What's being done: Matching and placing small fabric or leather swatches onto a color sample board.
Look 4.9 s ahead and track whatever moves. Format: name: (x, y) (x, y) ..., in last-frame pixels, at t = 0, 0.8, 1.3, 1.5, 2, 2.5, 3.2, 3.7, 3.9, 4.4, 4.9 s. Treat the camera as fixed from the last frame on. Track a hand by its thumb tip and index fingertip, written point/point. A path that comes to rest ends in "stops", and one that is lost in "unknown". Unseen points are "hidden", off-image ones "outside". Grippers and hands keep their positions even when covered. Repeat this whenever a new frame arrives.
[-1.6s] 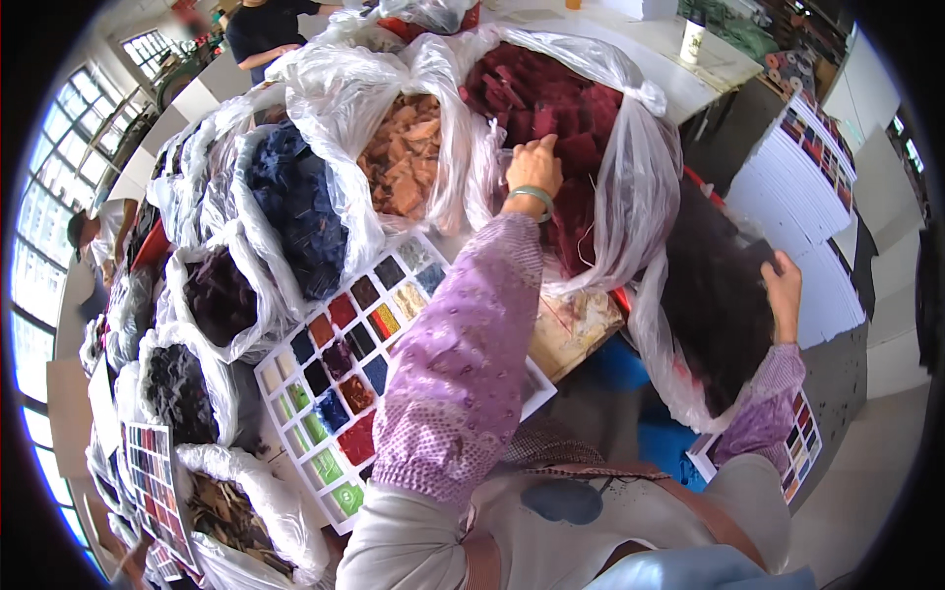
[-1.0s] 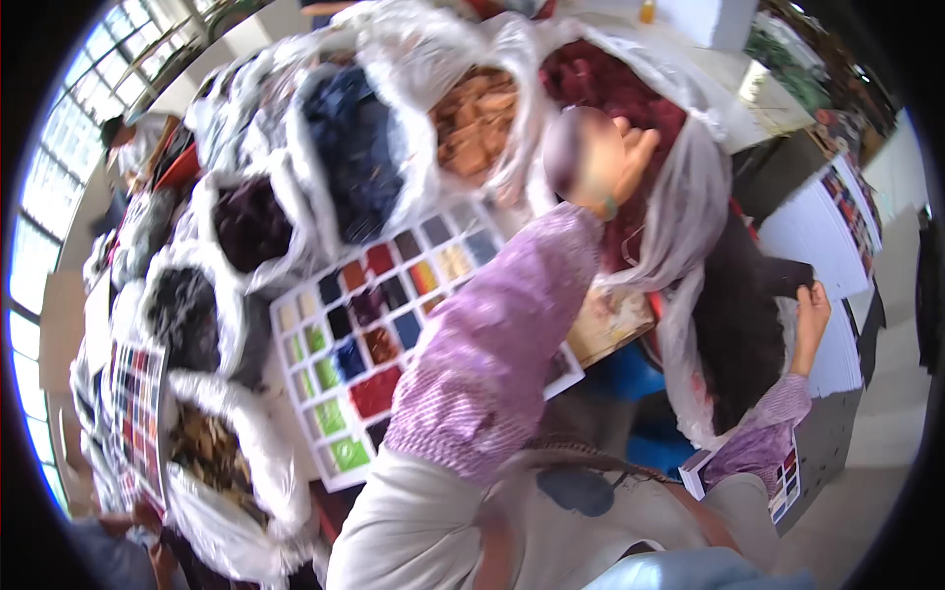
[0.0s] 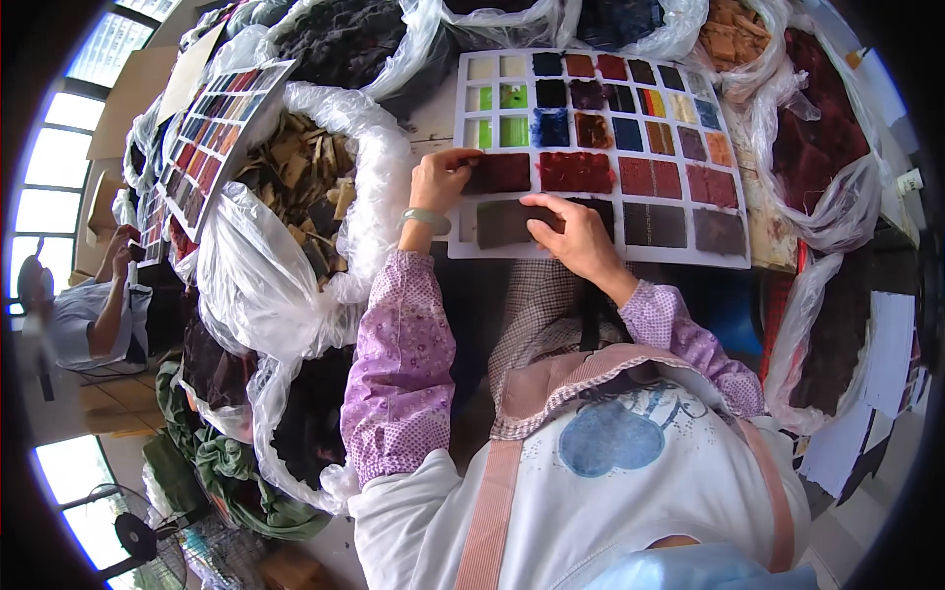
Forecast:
small black swatch: hidden hidden hidden hidden hidden hidden hidden (379, 139) (454, 82) (475, 71) (479, 77)
left hand: (467, 165)/(474, 149) (493, 204)/(477, 163) (497, 223)/(481, 180) (438, 256)/(439, 233) (334, 401)/(325, 392) (348, 426)/(334, 415) (300, 443)/(293, 432) (343, 134)/(354, 120) (431, 69)/(443, 65) (464, 75)/(472, 57) (468, 82)/(490, 67)
right hand: (533, 223)/(530, 201) (517, 242)/(509, 213) (510, 208)/(510, 187) (446, 180)/(451, 177) (333, 182)/(333, 174) (516, 54)/(515, 46) (515, 78)/(508, 68) (519, 81)/(513, 63) (510, 94)/(508, 76) (514, 94)/(510, 71) (517, 99)/(512, 75)

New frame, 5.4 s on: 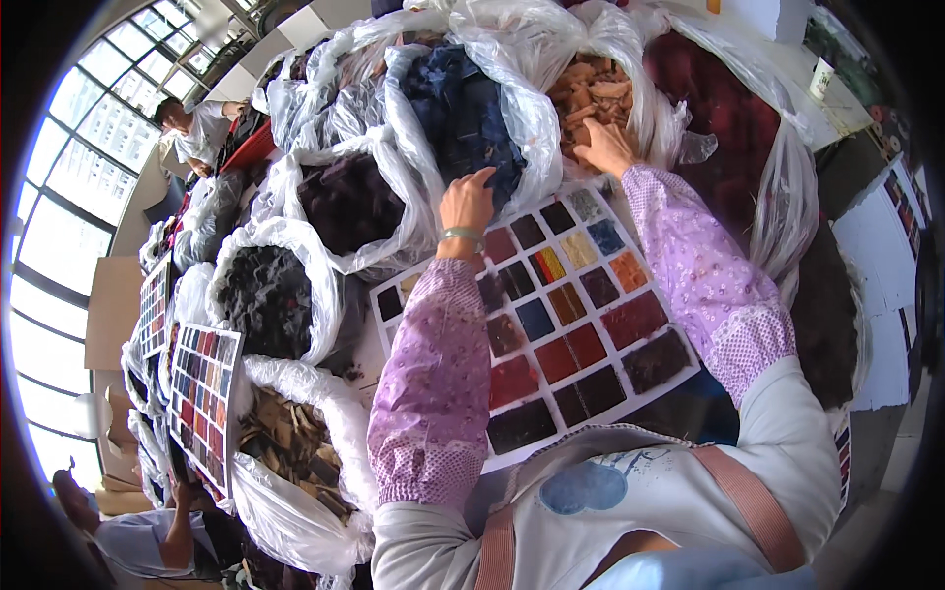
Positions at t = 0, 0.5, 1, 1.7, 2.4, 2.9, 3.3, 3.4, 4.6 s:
small slate blue swatch: hidden hidden hidden (380, 308) (405, 335) (396, 331) (394, 345) stops
small orange swatch: hidden (605, 106) (528, 88) (440, 266) (423, 329) stops
small dark purple swatch: hidden hidden hidden hidden hidden hidden hidden (365, 196) (389, 197)
left hand: (489, 187)/(493, 169) (504, 159)/(506, 142) (480, 153)/(484, 141) (373, 289)/(384, 274) (417, 350)/(412, 318) (399, 344)/(399, 319) (309, 317)/(304, 303) (308, 318)/(301, 306) (292, 317)/(280, 316)
right hand: (582, 145)/(589, 119) (597, 112)/(598, 95) (529, 76)/(529, 76) (434, 244)/(439, 227) (432, 312)/(431, 300) (397, 255)/(401, 252) (396, 193)/(384, 194) (391, 190)/(382, 186) (415, 183)/(405, 168)

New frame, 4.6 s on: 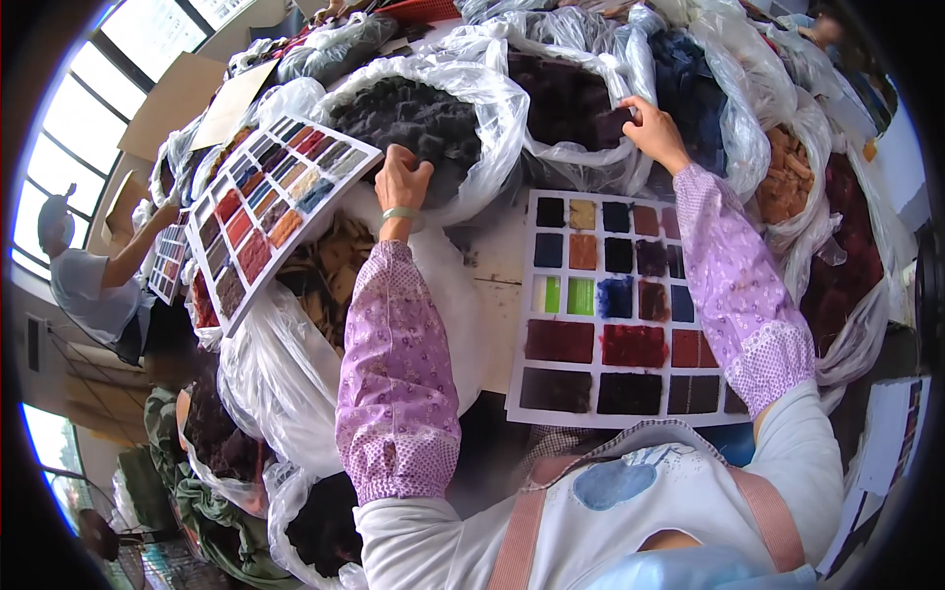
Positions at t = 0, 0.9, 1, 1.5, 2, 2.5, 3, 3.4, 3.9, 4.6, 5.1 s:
small charcoal swatch: (403, 156) (531, 260) (540, 289) (549, 291) (549, 289) (562, 311) (562, 311) (562, 311) (562, 311) hidden hidden
small dark purple swatch: (622, 118) (592, 233) (588, 280) (585, 295) (583, 300) (596, 312) (596, 312) (596, 312) (596, 312) hidden hidden
white color sample board: (272, 206) (272, 206) (272, 206) (272, 206) (272, 206) (272, 206) (234, 205) (280, 191) (282, 195) (430, 275) (662, 334)
left hand: (425, 167)/(410, 159) (513, 241)/(534, 224) (536, 268)/(550, 255) (551, 311)/(555, 283) (566, 323)/(550, 282) (416, 259)/(393, 226) (214, 300)/(202, 295) (243, 303)/(241, 294) (242, 294)/(244, 291) (406, 396)/(427, 353) (516, 417)/(481, 381)
right hand: (627, 123)/(621, 105) (609, 228)/(585, 220) (601, 259)/(581, 262) (588, 269)/(581, 258) (590, 280)/(586, 278) (617, 299)/(610, 281) (599, 326)/(608, 283) (553, 368)/(539, 321) (442, 337)/(431, 323) (576, 297)/(563, 269) (765, 369)/(761, 351)

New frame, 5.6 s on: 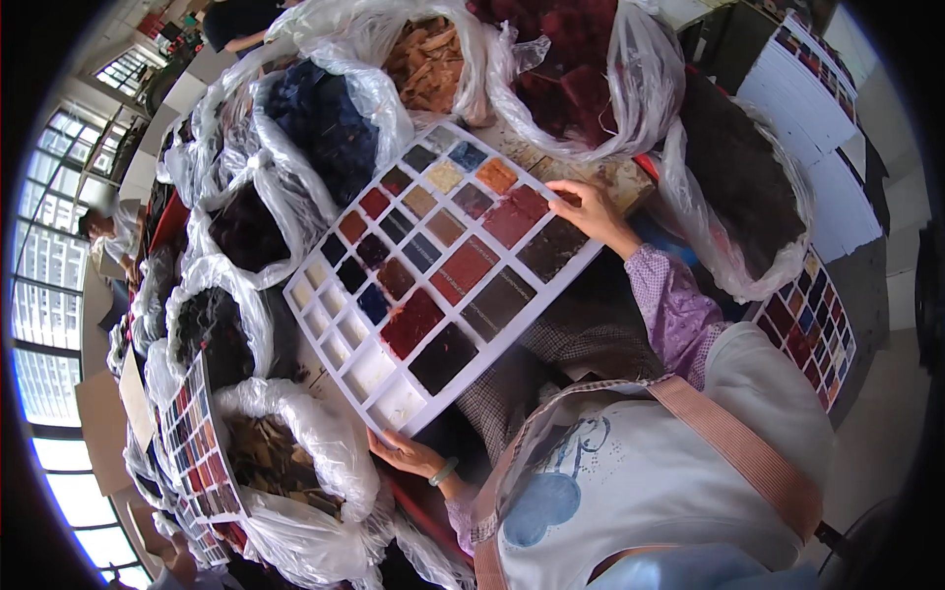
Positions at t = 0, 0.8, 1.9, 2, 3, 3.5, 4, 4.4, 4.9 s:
large burgundy swatch: hidden hidden hidden hidden hidden hidden hidden (558, 78) (339, 331)
large dark brown swatch: hidden hidden (719, 98) (712, 93) (588, 79) (584, 69) (593, 35) (609, 38) (471, 174)
left hand: (383, 436)/(364, 434) (572, 109)/(561, 90) (582, 97)/(565, 91) (580, 95)/(561, 87) (580, 105)/(585, 96) (573, 94)/(571, 82) (546, 85)/(510, 50) (578, 85)/(577, 78) (342, 342)/(326, 324)
right hand: (555, 208)/(549, 192) (746, 134)/(750, 125) (717, 94)/(720, 80) (708, 89)/(710, 72) (589, 66)/(590, 65) (594, 70)/(604, 69) (581, 21)/(610, 29) (602, 23)/(606, 20) (472, 148)/(463, 150)

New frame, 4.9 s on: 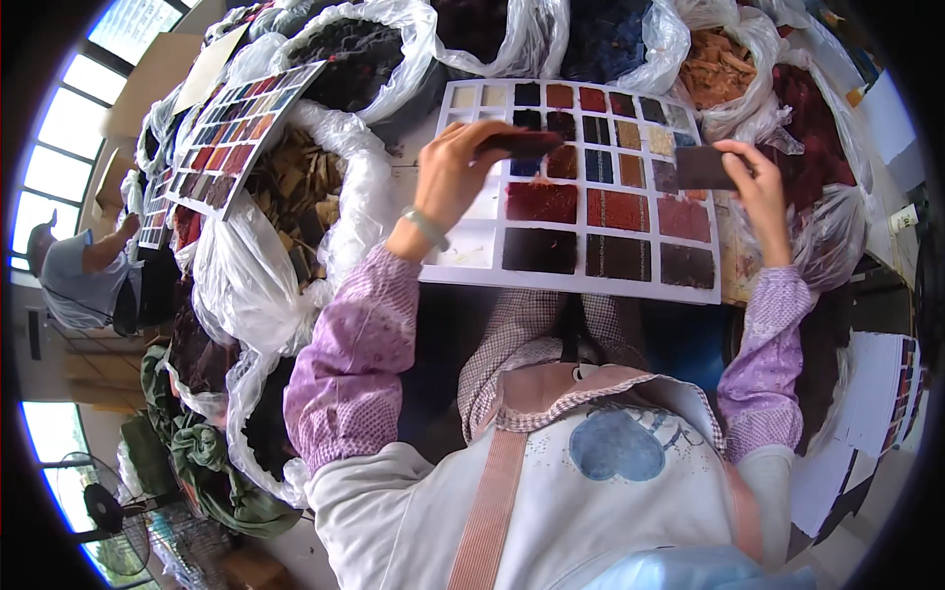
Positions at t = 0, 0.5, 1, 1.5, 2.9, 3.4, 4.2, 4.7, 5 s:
large burgundy swatch: (520, 143) (469, 202) stops
large dark brown swatch: (704, 168) (464, 254) (459, 252) (463, 247) stops
small slate blue swatch: hidden hidden hidden hidden (560, 24) (458, 151) (461, 160) stops
small orange swatch: hidden hidden hidden hidden (745, 68) (496, 148) (487, 159) stops
left hand: (505, 153)/(514, 128) (448, 216)/(455, 206) (456, 257)/(459, 218) (451, 255)/(456, 212) (552, 27)/(561, 15) (443, 165)/(453, 153) (455, 168)/(477, 131) (460, 188)/(459, 145) (452, 199)/(443, 156)
right hand: (727, 157)/(716, 150) (490, 273)/(487, 224) (477, 272)/(485, 231) (479, 252)/(473, 249) (753, 69)/(756, 65) (525, 156)/(516, 153) (503, 168)/(500, 163) (505, 180)/(503, 173) (506, 185)/(503, 173)

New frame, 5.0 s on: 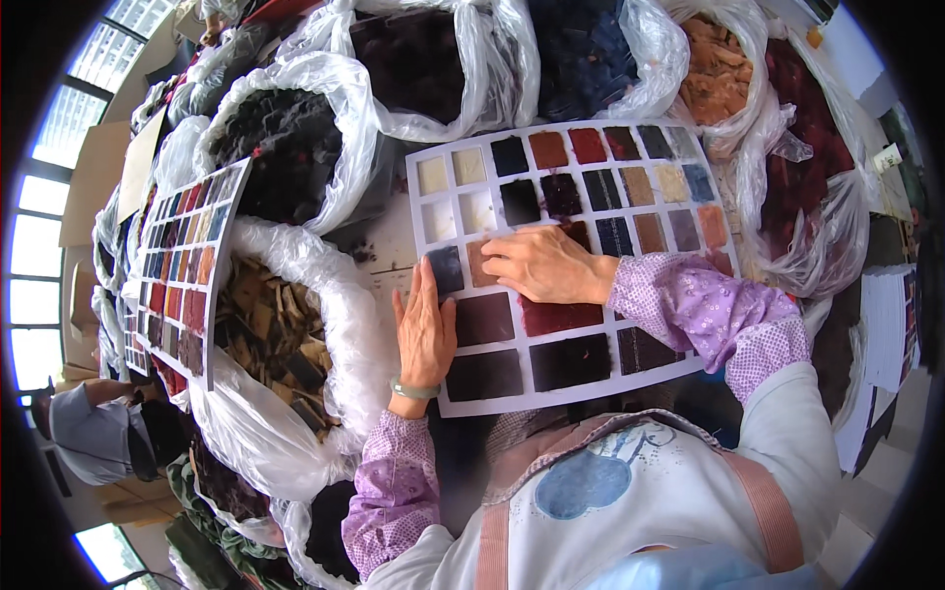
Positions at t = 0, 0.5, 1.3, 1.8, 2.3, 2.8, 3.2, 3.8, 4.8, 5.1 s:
small dark purple swatch: hidden hidden (402, 11) (406, 109) (430, 198) (416, 210) (427, 207) (439, 206) stops
small navy blue swatch: hidden hidden hidden (603, 26) (492, 178) (479, 200) (478, 202) (476, 204) (476, 202) (475, 191)
left hand: (446, 305)/(422, 260) (446, 286)/(446, 266) (394, 19)/(389, 11) (409, 120)/(401, 100) (420, 215)/(422, 193) (397, 219)/(400, 203) (410, 214)/(413, 204) (428, 208)/(423, 181) stops
right hand: (505, 279)/(497, 266) (506, 259)/(499, 250) (587, 21)/(592, 10) (601, 25)/outside (489, 167)/(489, 152) (472, 190)/(473, 179) (476, 190)/(473, 180) (477, 190)/(473, 180) (473, 193)/(475, 178) (472, 174)/(470, 170)

